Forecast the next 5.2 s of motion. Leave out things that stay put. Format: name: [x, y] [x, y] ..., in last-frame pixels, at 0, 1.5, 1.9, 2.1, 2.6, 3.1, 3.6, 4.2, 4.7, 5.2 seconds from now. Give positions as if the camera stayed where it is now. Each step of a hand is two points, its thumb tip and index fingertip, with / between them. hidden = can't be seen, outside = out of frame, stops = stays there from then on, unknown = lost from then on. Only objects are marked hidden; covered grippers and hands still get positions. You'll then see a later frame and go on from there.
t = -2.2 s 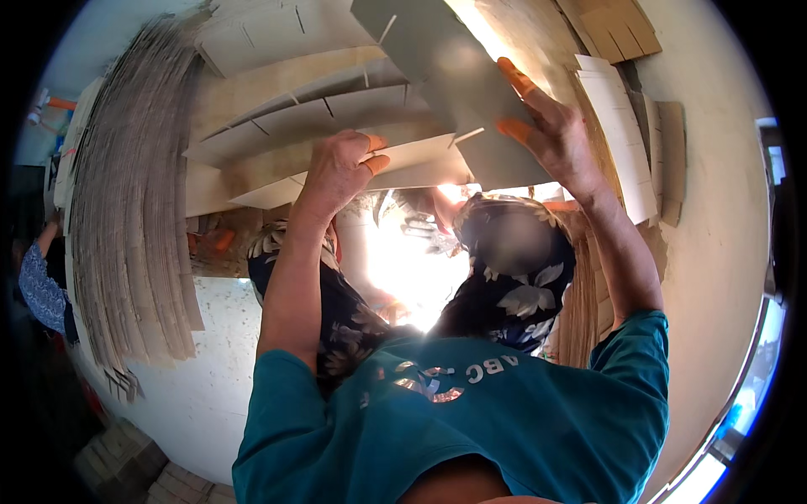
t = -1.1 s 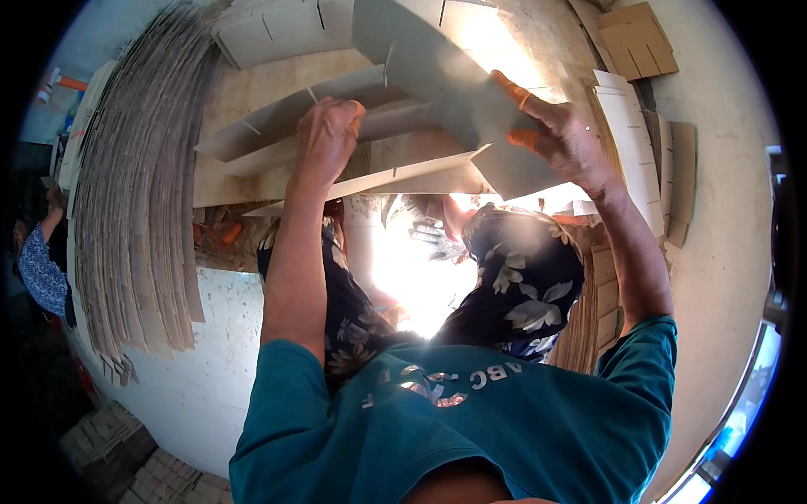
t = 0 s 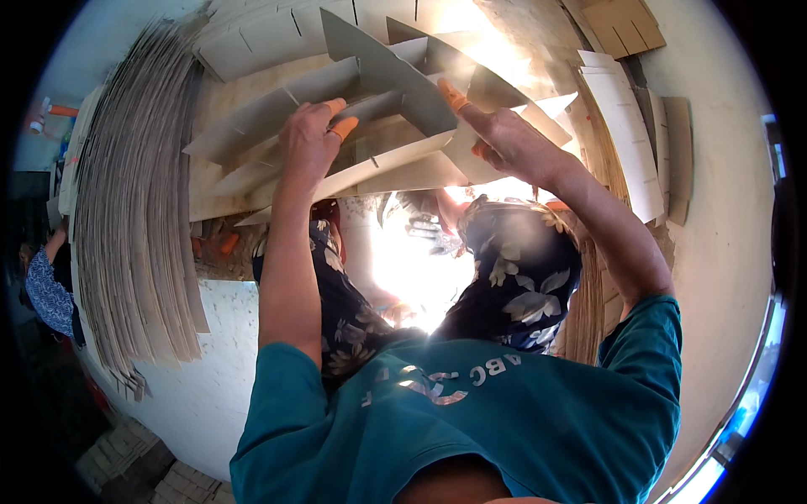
cardboard divider grid: [372, 113] [372, 124] [350, 138] [344, 132] [313, 140] [307, 143] [310, 142] [308, 139] [310, 142] [326, 132]
short slotted cardboard strip: [410, 91] [420, 100] [404, 107] [406, 97] hidden hidden hidden hidden [373, 72] [385, 72]
short slotted cardboard strip: [624, 139] [637, 138] [619, 62] [496, 75] [344, 118] [343, 117] [348, 113] [339, 106] [327, 125] [326, 117]
left hand: [343, 120]/[338, 106] [317, 172]/[312, 151] [327, 194]/[304, 169] [341, 190]/[332, 170] [342, 186]/[341, 177] [341, 182]/[342, 173] [336, 180]/[339, 168] [342, 181]/[345, 170] [345, 177]/[347, 165] [341, 172]/[344, 159]
right hand: [480, 147]/[447, 80] [640, 179]/[649, 172] [631, 112]/[649, 85] [547, 88]/[545, 19] [407, 115]/[381, 67] [401, 111]/[367, 55] [403, 104]/[375, 58] [401, 110]/[363, 55] [374, 127]/[327, 79] [388, 132]/[361, 102]

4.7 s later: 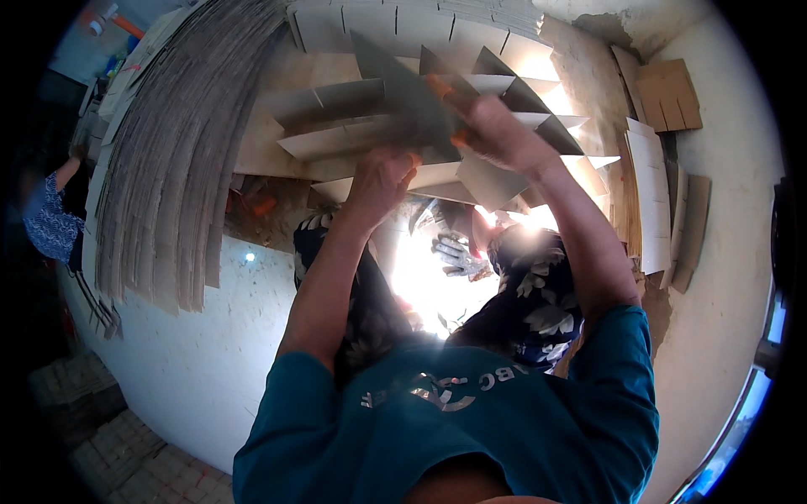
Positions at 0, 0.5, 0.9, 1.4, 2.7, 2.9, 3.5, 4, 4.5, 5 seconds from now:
cardboard divider grid: [385, 130] [402, 125] [406, 123] [416, 121] [431, 115] [427, 120] [444, 122] [455, 118] [446, 118] [439, 121]
short slotted cardboard strip: [456, 86] [467, 89] [460, 83] [482, 106] [487, 110] [485, 113] [500, 115] [485, 114] stops
short slotted cardboard strip: [429, 116] [427, 108] [428, 111] [424, 109] [420, 108] [418, 114] [435, 135] [419, 127] [418, 125] [425, 125]
short slotted cardboard strip: [649, 199] [649, 199] [649, 199] [649, 199] [649, 199] [649, 199] [649, 199] [649, 199] [660, 179] [685, 168]
left hand: [412, 169]/[417, 159] [409, 165]/[415, 154] [406, 159]/[411, 150] [406, 160]/[411, 150] [367, 91]/[362, 72] [337, 86]/[337, 75] [361, 94]/[380, 71] [330, 116]/[325, 85] [320, 163]/[317, 143] [337, 179]/[321, 155]
right hand: [454, 133]/[429, 78] [468, 140]/[452, 107] [466, 136]/[447, 96] [478, 162]/[446, 96] [473, 164]/[449, 110] [477, 174]/[449, 116] [557, 125]/[563, 95] [625, 237]/[642, 232] [655, 206]/[658, 205] [676, 179]/[691, 164]

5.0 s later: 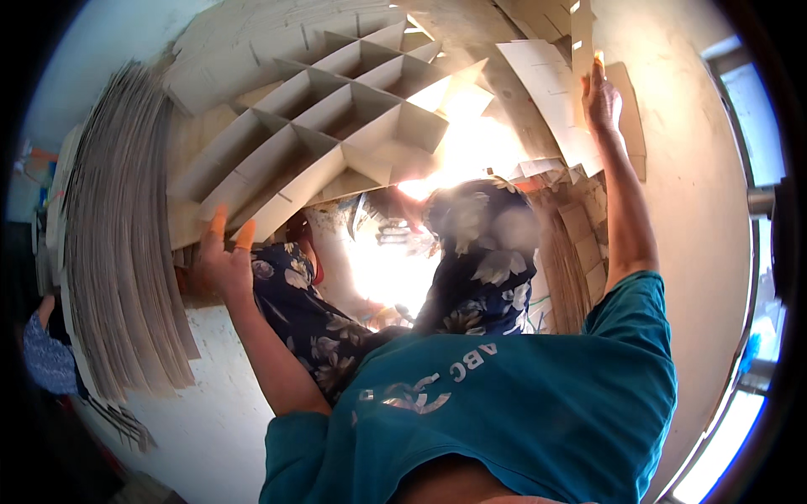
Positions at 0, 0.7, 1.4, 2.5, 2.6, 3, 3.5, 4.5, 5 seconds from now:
cardboard divider grid: [322, 126] [246, 177] [247, 178] [295, 132] [291, 127] [298, 126] [313, 130] [318, 140] [47, 175]
short slotted cardboard strip: [309, 136] hidden hidden [299, 118] [294, 115] hidden hidden hidden hidden
short slotted cardboard strip: [583, 57] [247, 158] [237, 161] [240, 171] [235, 171] [263, 180] hidden hidden hidden
left hand: [246, 222]/[224, 206] [265, 213]/[260, 201] [262, 213]/[259, 198] [263, 205]/[263, 194] [263, 204]/[263, 193] [274, 200]/[240, 154] [274, 154]/[258, 103] [283, 166]/[277, 156] [57, 221]/[42, 208]
right hand: [588, 77]/[597, 55] [285, 151]/[261, 114] [267, 149]/[239, 123] [277, 170]/[261, 163] [279, 174]/[266, 169] [281, 120]/[282, 109] [332, 125]/[336, 86] [368, 140]/[360, 127] [338, 77]/[321, 37]

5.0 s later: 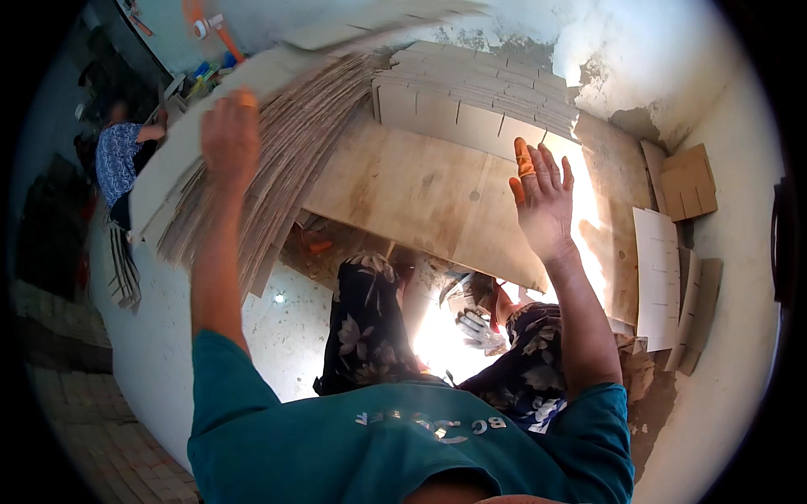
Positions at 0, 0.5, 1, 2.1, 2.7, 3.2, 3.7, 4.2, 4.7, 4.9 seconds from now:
cardboard divider grid: [271, 76] [236, 120] hidden hidden hidden hidden hidden hidden hidden hidden
short slotted cardboard strip: [657, 277] [657, 277] [657, 277] [481, 176] [582, 152] [585, 173] [578, 179] [563, 177] [558, 169] [555, 171]
long slotted cardboard strip: [467, 123] [467, 123] [467, 123] [467, 123] [467, 123] [495, 134] [497, 143] [500, 159] [498, 173] [489, 181]
left hand: [251, 112]/[247, 91] [356, 229]/[345, 194] [388, 278]/[384, 248] [452, 177]/[454, 175] [504, 139]/[498, 116] [510, 126]/[514, 117] [509, 133]/[516, 127] [517, 160]/[525, 163] [527, 178]/[538, 175] [526, 192]/[537, 189]
right hand: [517, 181]/[523, 148] [523, 198]/[522, 179] [609, 266]/[616, 265] [534, 211]/[533, 173] [579, 172]/[605, 145] [575, 182]/[605, 159] [577, 181]/[604, 158] [569, 191]/[587, 161] [564, 194]/[582, 161] [561, 199]/[576, 171]

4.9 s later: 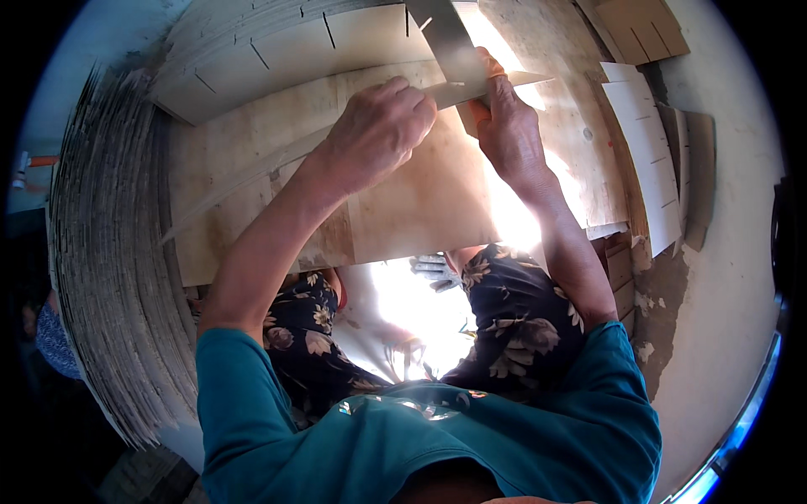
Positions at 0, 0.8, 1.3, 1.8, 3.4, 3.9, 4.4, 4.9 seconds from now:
short slotted cardboard strip: [451, 44] [459, 37] [452, 38] [442, 43] [445, 57] [446, 84] [444, 100] [446, 108]
long slotted cardboard strip: [347, 129] [378, 124] [385, 129] [383, 141] [399, 230] [405, 239] [393, 257] [390, 256]
long slotted cardboard strip: [322, 48] [336, 40] [353, 43] [359, 86] [354, 163] [368, 182] [363, 194] [367, 208]
long slotted cardboard strip: hidden hidden hidden [315, 56] [295, 83] [299, 123] [296, 141] [296, 144]
left hand: [412, 120]/[428, 110] [352, 23]/[353, 4] [387, 38]/[395, 29] [352, 28]/outside [337, 40]/[341, 27] [351, 79]/[350, 71] [346, 97]/[348, 88] [348, 111]/[351, 89]
right hand: [478, 101]/[487, 50] [478, 98]/[501, 52] [486, 106]/[485, 55] [491, 123]/[485, 79] [532, 181]/[515, 133] [518, 193]/[508, 142] [518, 197]/[512, 146] [519, 204]/[520, 144]

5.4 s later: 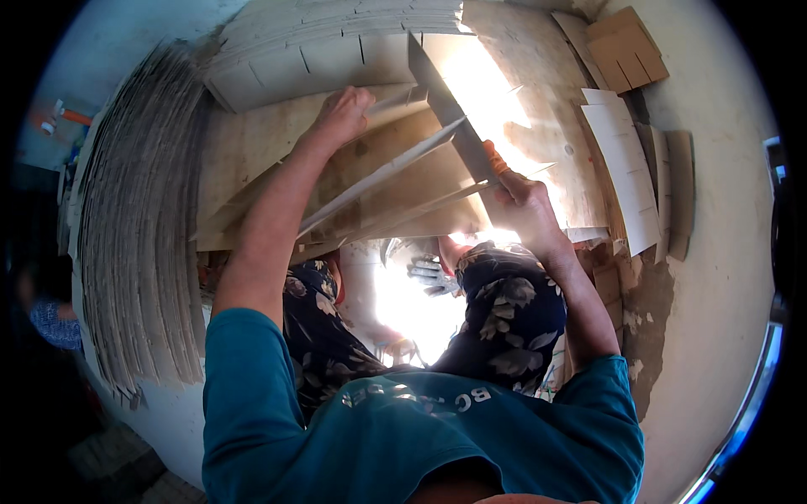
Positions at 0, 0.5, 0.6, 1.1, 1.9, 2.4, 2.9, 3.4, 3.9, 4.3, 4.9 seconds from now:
short slotted cardboard strip: [451, 116] [446, 121] [444, 123] [453, 126] [449, 125] [464, 138] hidden hidden hidden hidden hidden
long slotted cardboard strip: [397, 218] [397, 219] [396, 222] [393, 208] [409, 196] [413, 193] [358, 209] [356, 211] [361, 202] stops
long slotted cardboard strip: [381, 176] [382, 172] [380, 175] [386, 170] [376, 148] [375, 152] [307, 178] stops
long slotted cardboard strip: [322, 141] [323, 137] [321, 136] [332, 128] [338, 115] [346, 122] [279, 144] [275, 139] stops
short slotted cardboard strip: [623, 174] [623, 174] [623, 174] [623, 174] [615, 164] [616, 128] [413, 129] [409, 131] [407, 126] stops
left hand: [361, 117]/[366, 106] [366, 109]/[375, 102] [366, 110]/[374, 98] [349, 191]/[349, 152] [318, 186]/[318, 146] [354, 203]/[345, 173] [364, 203]/[366, 186] [366, 201]/[368, 188] [369, 195]/[371, 182] stops
right hand: [501, 191]/[497, 140] [500, 196]/[488, 142] [499, 195]/[486, 141] [501, 185]/[483, 135] [617, 217]/[634, 200] [632, 169]/[641, 138] [475, 163]/[467, 122] [457, 161]/[439, 115] [455, 147]/[435, 105] [458, 145]/[436, 105] [451, 161]/[436, 117]

